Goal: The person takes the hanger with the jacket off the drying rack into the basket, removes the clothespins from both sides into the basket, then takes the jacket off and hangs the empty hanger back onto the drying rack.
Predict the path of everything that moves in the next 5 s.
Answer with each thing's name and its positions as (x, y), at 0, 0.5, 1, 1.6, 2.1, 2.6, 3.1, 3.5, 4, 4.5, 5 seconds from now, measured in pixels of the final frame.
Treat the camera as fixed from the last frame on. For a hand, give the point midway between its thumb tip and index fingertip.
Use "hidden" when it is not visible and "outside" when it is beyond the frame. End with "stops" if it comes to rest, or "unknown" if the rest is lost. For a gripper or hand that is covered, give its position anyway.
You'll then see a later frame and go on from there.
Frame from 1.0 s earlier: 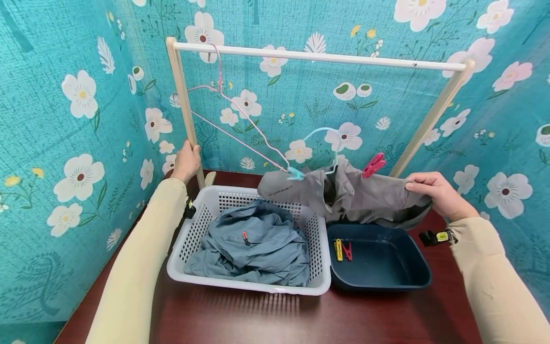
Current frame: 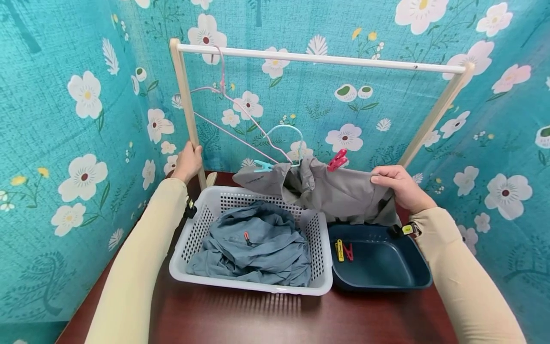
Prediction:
gray jacket: (331, 191) (324, 191) (324, 190) (321, 185) (319, 185) (317, 184) (319, 187) (318, 184) (318, 179) (318, 174) (319, 172)
light blue wire hanger: (297, 164) (295, 164) (299, 161) (298, 157) (298, 155) (296, 157) (300, 160) (298, 157) (297, 149) (296, 142) (295, 141)
pinkish-red clothespin: (338, 161) (332, 162) (338, 160) (335, 152) (338, 150) (332, 151) (337, 154) (346, 149) (362, 178) (368, 219) (363, 245)
light blue clothespin: (263, 166) (263, 168) (264, 162) (262, 159) (263, 159) (261, 160) (264, 162) (264, 160) (264, 154) (263, 148) (263, 146)
left hand: (203, 147) (228, 168) (258, 174) (256, 170) (257, 171) (256, 174) (259, 175) (258, 173) (258, 169) (259, 165) (258, 163)
right hand: (375, 181) (371, 182) (370, 181) (357, 166) (344, 145) (340, 145) (346, 147) (354, 140) (368, 170) (372, 212) (365, 238)

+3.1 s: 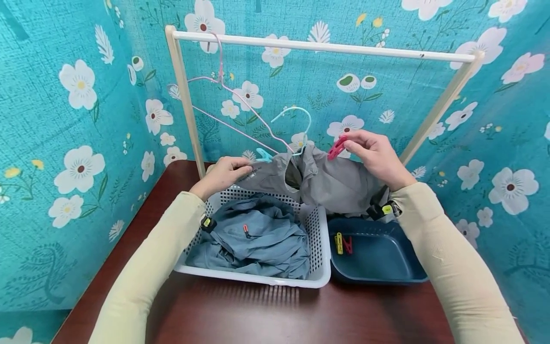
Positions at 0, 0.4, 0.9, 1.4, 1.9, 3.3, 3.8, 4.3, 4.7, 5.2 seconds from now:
gray jacket: (320, 181) (318, 178) (319, 172) (319, 168) (319, 166) (323, 172) (320, 170) (323, 160) (338, 162) (346, 163)
light blue wire hanger: (300, 153) (298, 150) (297, 142) (296, 135) (295, 133) (306, 139) (307, 140) (311, 140) (313, 143) (320, 135)
pinkish-red clothespin: (337, 148) (347, 143) (363, 173) (368, 215) (363, 240) (359, 248) stops
light blue clothespin: (264, 155) (263, 153) (263, 146) (263, 140) (262, 139) (270, 144) (271, 145) (274, 145) (274, 147) (279, 148)
left hand: (258, 168) (257, 166) (258, 162) (258, 158) (258, 157) (263, 159) (264, 160) (266, 161) (266, 162) (270, 164)
right hand: (347, 140) (356, 133) (370, 164) (373, 206) (365, 232) (367, 226) (342, 205) (294, 194) (286, 164) (284, 149)

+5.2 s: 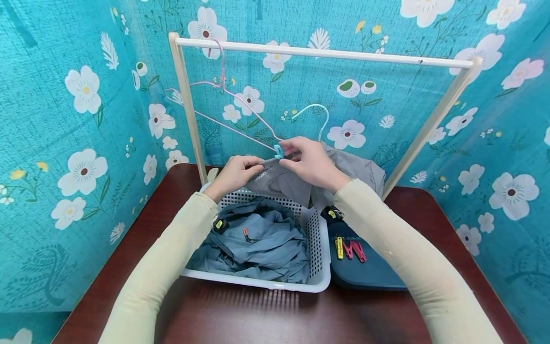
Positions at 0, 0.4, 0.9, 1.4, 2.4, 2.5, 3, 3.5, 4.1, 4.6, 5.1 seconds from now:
gray jacket: (345, 166) (344, 165) (344, 164) (344, 166) (323, 166) (321, 169) (321, 177) stops
light blue wire hanger: (320, 139) (318, 137) (321, 136) (324, 134) (311, 147) stops
light blue clothespin: (279, 152) (278, 150) (280, 151) (279, 154) (309, 199) (315, 207) (346, 232) (361, 243) (370, 248) (371, 250) (366, 255)
right hand: (284, 153) (279, 149) (280, 151) (282, 145) (312, 193) (318, 201) (349, 225) (362, 234) (370, 242) (372, 244) (368, 248)

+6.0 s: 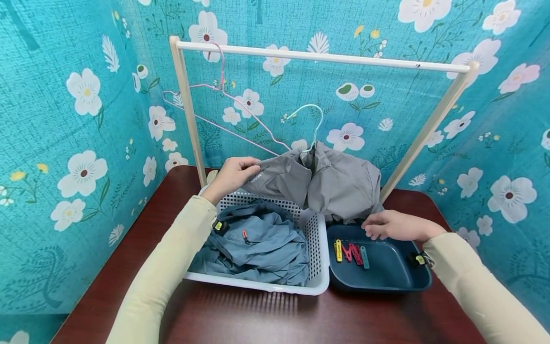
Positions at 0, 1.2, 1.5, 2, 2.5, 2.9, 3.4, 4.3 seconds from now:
gray jacket: (321, 180) (323, 182) (323, 183) (331, 188) (330, 190) (332, 190) (330, 188) (326, 187)
light blue wire hanger: (311, 148) (314, 145) (312, 145) (304, 149) (299, 155) (296, 155) (305, 153) (301, 155)
left hand: (266, 167) (266, 165) (264, 164) (261, 164) (275, 162) (272, 163) (280, 162) (278, 163)
right hand: (368, 230) (349, 154) (354, 156) (366, 159) (366, 162) (372, 159) (359, 153) (353, 159)

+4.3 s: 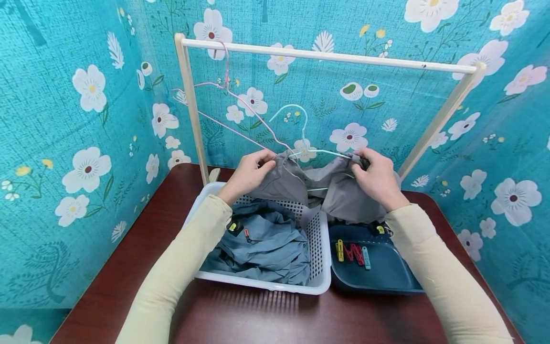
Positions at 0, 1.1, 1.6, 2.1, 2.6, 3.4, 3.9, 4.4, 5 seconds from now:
light blue wire hanger: (305, 155) (301, 157) (302, 158) (304, 154) (304, 154) (299, 151) (303, 148) (304, 143) (306, 143)
left hand: (281, 162) (282, 161) (283, 162) (282, 159) (283, 160) (284, 159) (291, 154) (292, 147) (294, 147)
right hand: (357, 159) (383, 167) (388, 170) (379, 168) (386, 168) (393, 164) (398, 160) (391, 163) (355, 177)

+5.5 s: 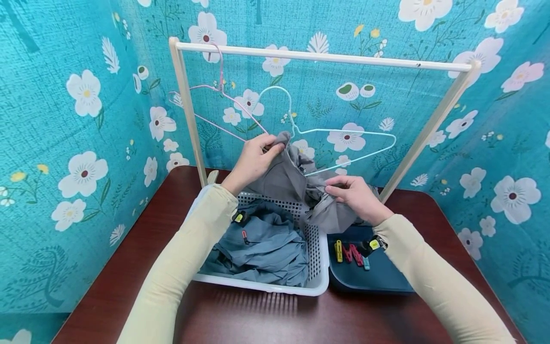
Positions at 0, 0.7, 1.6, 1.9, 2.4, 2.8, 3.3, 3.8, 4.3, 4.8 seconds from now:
gray jacket: (314, 189) (318, 189) (322, 203) (322, 204) (323, 205) (322, 205) (323, 204) (320, 204) stops
light blue wire hanger: (299, 141) (298, 146) (298, 153) (300, 158) (305, 166) (308, 167) (316, 165) (329, 166) (343, 167) (356, 165)
left hand: (286, 149) (285, 152) (289, 156) (291, 161) (296, 163) (294, 164) (289, 161) (278, 167) (264, 177) (253, 187)
right hand: (330, 186) (308, 212) (344, 178) (369, 160) (369, 180) (373, 185) (385, 184) (398, 187) (409, 189) (423, 192)

